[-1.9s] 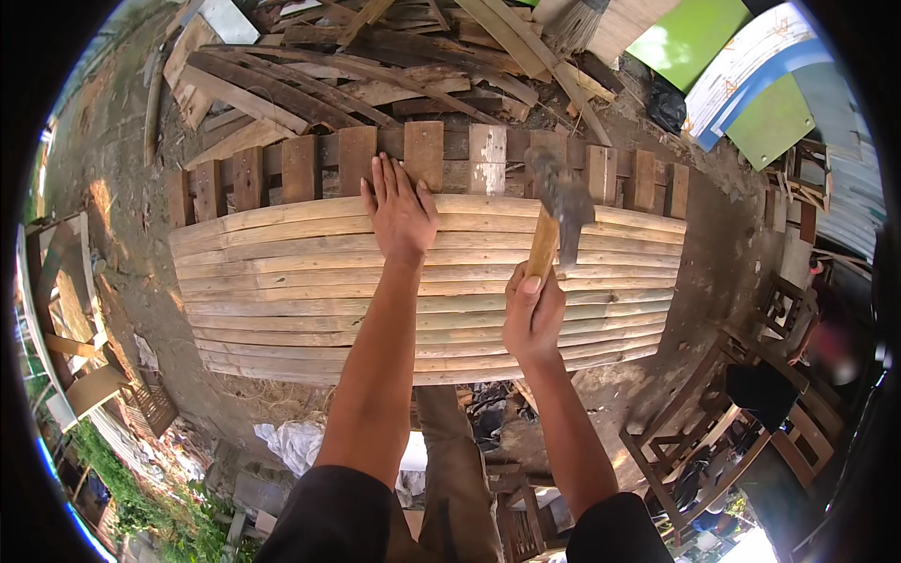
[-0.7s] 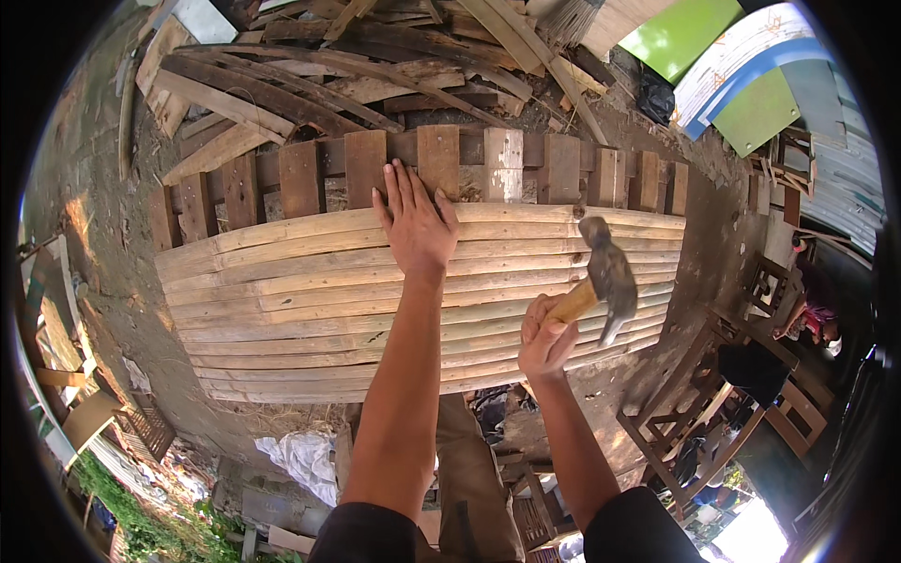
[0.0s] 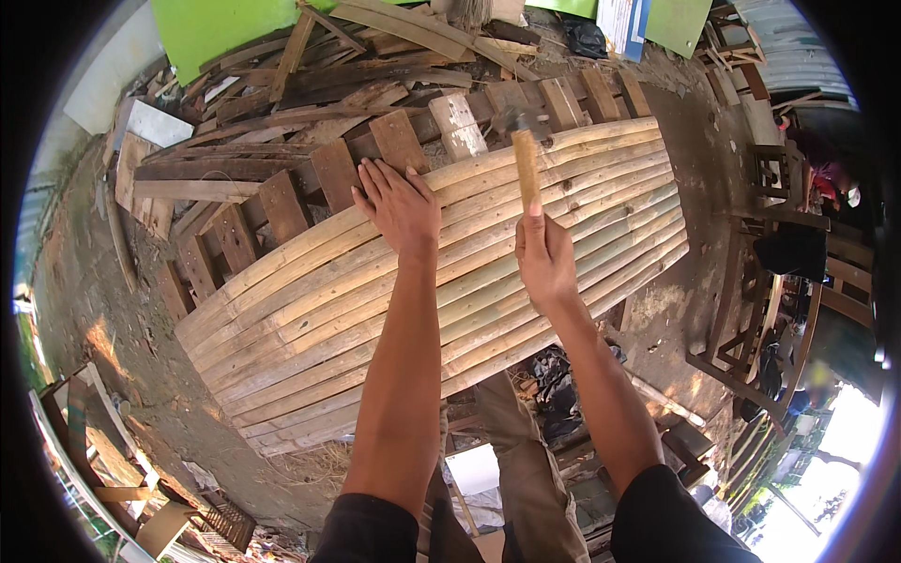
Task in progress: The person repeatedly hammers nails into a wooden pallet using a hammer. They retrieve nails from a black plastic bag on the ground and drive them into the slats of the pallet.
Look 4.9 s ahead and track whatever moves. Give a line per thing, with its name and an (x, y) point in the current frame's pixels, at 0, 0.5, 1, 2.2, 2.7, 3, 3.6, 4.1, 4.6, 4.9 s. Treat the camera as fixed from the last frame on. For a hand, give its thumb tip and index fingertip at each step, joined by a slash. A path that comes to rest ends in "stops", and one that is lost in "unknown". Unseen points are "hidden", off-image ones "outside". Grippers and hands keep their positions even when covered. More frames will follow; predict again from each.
claw hammer with wooden handle: (528, 172) (516, 211) (504, 221) (551, 283) (551, 296) stops
left hand: (408, 167)/(373, 158) (424, 206)/(396, 174) (424, 246)/(402, 213) (477, 347)/(471, 312) (580, 420)/(580, 397) (576, 397)/(575, 380) (547, 381)/(540, 365) (544, 382)/(537, 371) (544, 377)/(538, 368) (564, 386)/(564, 378)
right hand: (536, 202)/(524, 247) (523, 233)/(514, 271) (515, 246)/(508, 276) (551, 321)/(566, 306) (577, 361)/(577, 354) (546, 363)/(548, 359) (541, 363)/(545, 361) (544, 367)/(544, 365) (550, 369)/(550, 367) (563, 369)/(562, 367)

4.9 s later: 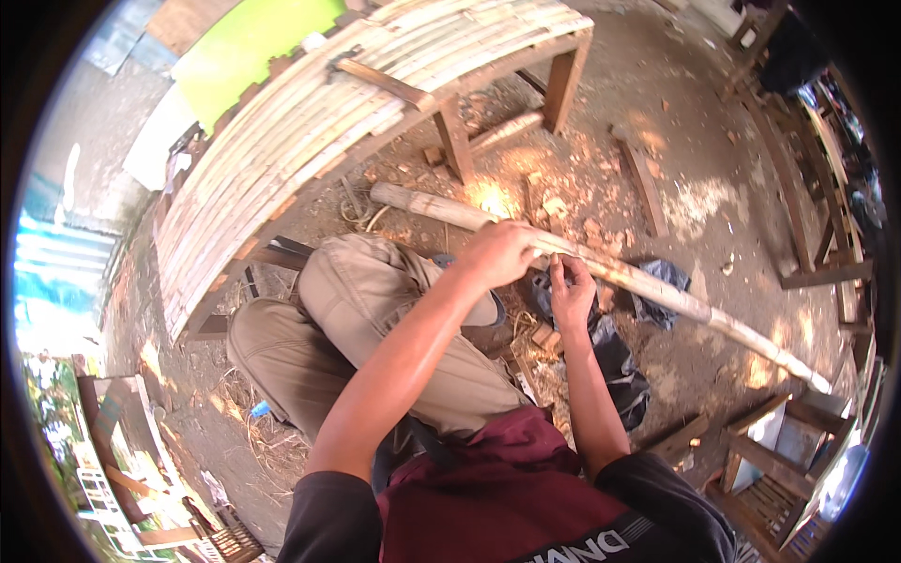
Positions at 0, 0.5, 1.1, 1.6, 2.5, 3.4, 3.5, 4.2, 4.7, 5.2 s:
claw hammer with wooden handle: (380, 82) (380, 82) (373, 75) outside (596, 149) (609, 334) (609, 334) (609, 334) (605, 339) (602, 342)
small metal nail: hidden hidden hidden hidden hidden hidden hidden hidden (595, 310) (606, 260)
left hand: (536, 253)/(536, 245) (499, 173)/(501, 158) (325, 85)/(332, 83) (382, 45)/(386, 45) (495, 87)/(499, 91) (563, 321)/(559, 319) (568, 318)/(565, 318) (568, 319)/(564, 315) (594, 304)/(590, 308) (610, 270)/(607, 275)
right hand: (554, 259)/(557, 261) (519, 154)/(519, 150) (386, 93)/(407, 82) outside/(482, 7) (582, 173)/(586, 183) (567, 326)/(570, 322) (562, 325)/(566, 320) (588, 324)/(589, 327) (592, 311)/(596, 309) (594, 346)/(603, 354)

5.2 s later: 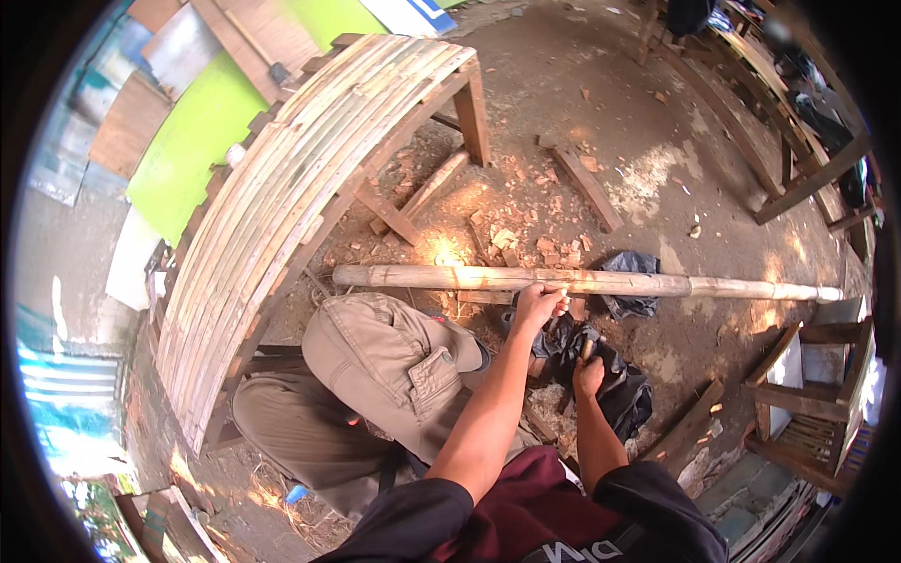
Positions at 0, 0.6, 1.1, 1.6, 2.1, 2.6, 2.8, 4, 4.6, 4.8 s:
claw hammer with wooden handle: (587, 349) (575, 263) (298, 224) (296, 161) (351, 70) (341, 72) (342, 72) (294, 71) stops
small metal nail: (552, 284) (514, 183) (308, 262) (269, 223) (285, 102) (296, 99) (297, 96) stops
left hand: (565, 286)/(564, 291) (499, 204)/(504, 187) (312, 273)/(312, 261) (267, 227)/(269, 219) (287, 98)/(289, 97) (300, 91)/(300, 93) stops
right hand: (580, 356)/(591, 360) (561, 265)/(561, 281) (295, 255)/(311, 227) (299, 159)/(306, 173) (349, 69)/(352, 80) (340, 75)/(345, 85) (341, 78)/(344, 87) (295, 77)/(307, 79) stops

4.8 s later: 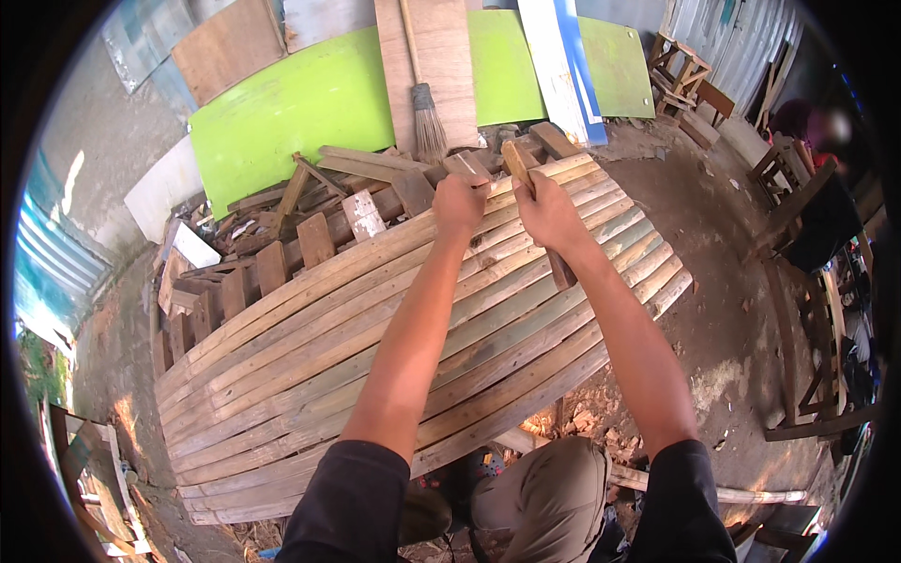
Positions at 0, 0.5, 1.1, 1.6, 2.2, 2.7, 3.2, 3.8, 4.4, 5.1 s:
claw hammer with wooden handle: (522, 177) (571, 187) (540, 201) (519, 234) (509, 233) (533, 226) (527, 237) (558, 223) (570, 230) (524, 256)
left hand: (486, 186)/(482, 181) (495, 192)/(489, 185) (451, 194)/(429, 181) (460, 220)/(437, 197) (462, 237)/(436, 200) (457, 225)/(436, 196) (460, 217)/(438, 195) (461, 215)/(441, 193) (462, 217)/(442, 191) (467, 221)/(441, 191)
right hand: (517, 178)/(526, 188) (567, 185)/(552, 191) (542, 218)/(540, 231) (524, 250)/(531, 251) (516, 247)/(526, 246) (527, 226)/(534, 246) (532, 246)/(538, 266) (533, 220)/(540, 245) (539, 231)/(547, 255) (526, 277)/(537, 278)

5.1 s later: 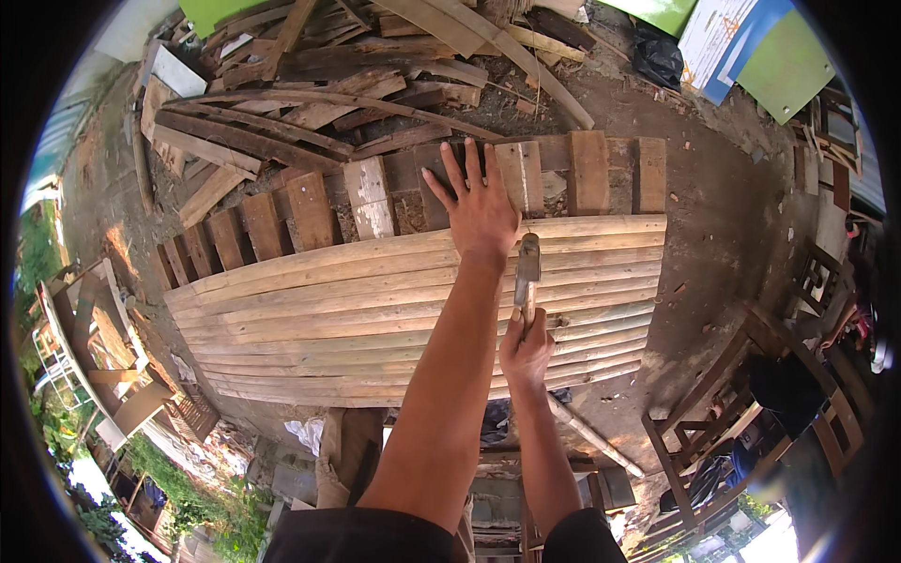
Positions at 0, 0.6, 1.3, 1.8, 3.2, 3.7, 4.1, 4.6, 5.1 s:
claw hammer with wooden handle: (527, 289) (546, 299) (538, 281) (553, 316) (529, 284) (536, 278) (559, 328) (489, 355) (473, 380)
left hand: (497, 198)/(484, 146) (497, 200)/(483, 144) (497, 189)/(483, 143) (474, 161)/(451, 127) (472, 168)/(448, 133) (473, 170)/(446, 130) (468, 167)/(446, 129) (427, 332)/(437, 311) (470, 436)/(480, 434)
right hand: (512, 322)/(522, 320) (527, 323)/(529, 323) (532, 302)/(528, 315) (539, 345)/(527, 340) (530, 319)/(522, 333) (535, 311)/(521, 326) (532, 320)/(517, 330) (478, 378)/(501, 370) (465, 414)/(471, 411)

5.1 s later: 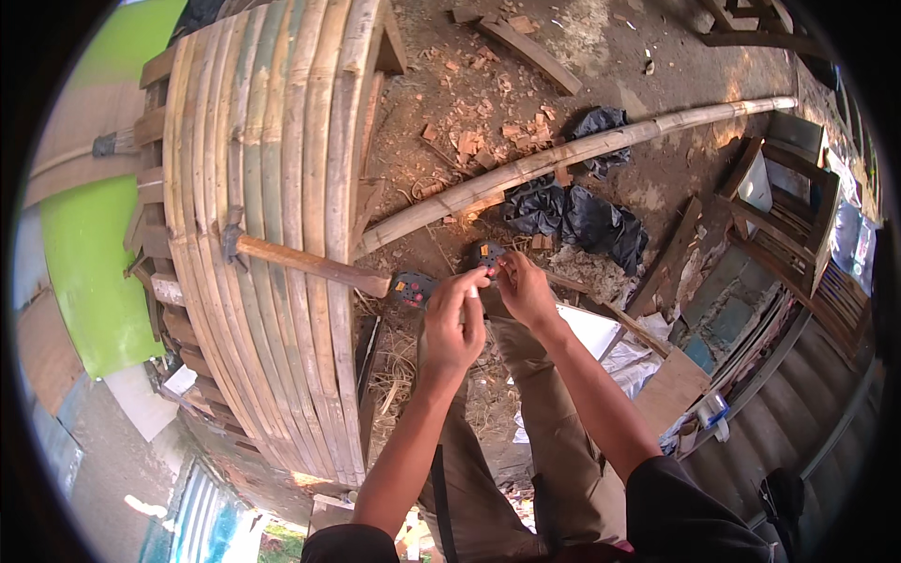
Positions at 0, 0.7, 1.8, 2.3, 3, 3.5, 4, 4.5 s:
claw hammer with wooden handle: (298, 260) (298, 260) (298, 260) (298, 260) (298, 260) (287, 239) (288, 172) (226, 47)
small metal nail: hidden hidden hidden (543, 229) (399, 321) (259, 279) (225, 251) (185, 129)
left hand: (473, 289)/(479, 272) (532, 223)/(538, 204) (507, 224)/(505, 216) (534, 214)/(540, 221) (402, 327)/(408, 297) (255, 280)/(266, 267) (218, 247)/(231, 242) (184, 122)/(183, 126)
right hand: (499, 270)/(502, 258) (546, 209)/(549, 212) (554, 212)/(553, 212) (548, 229)/(552, 229) (399, 304)/(408, 287) (337, 272)/(339, 231) (338, 210)/(362, 198) (257, 74)/(278, 62)

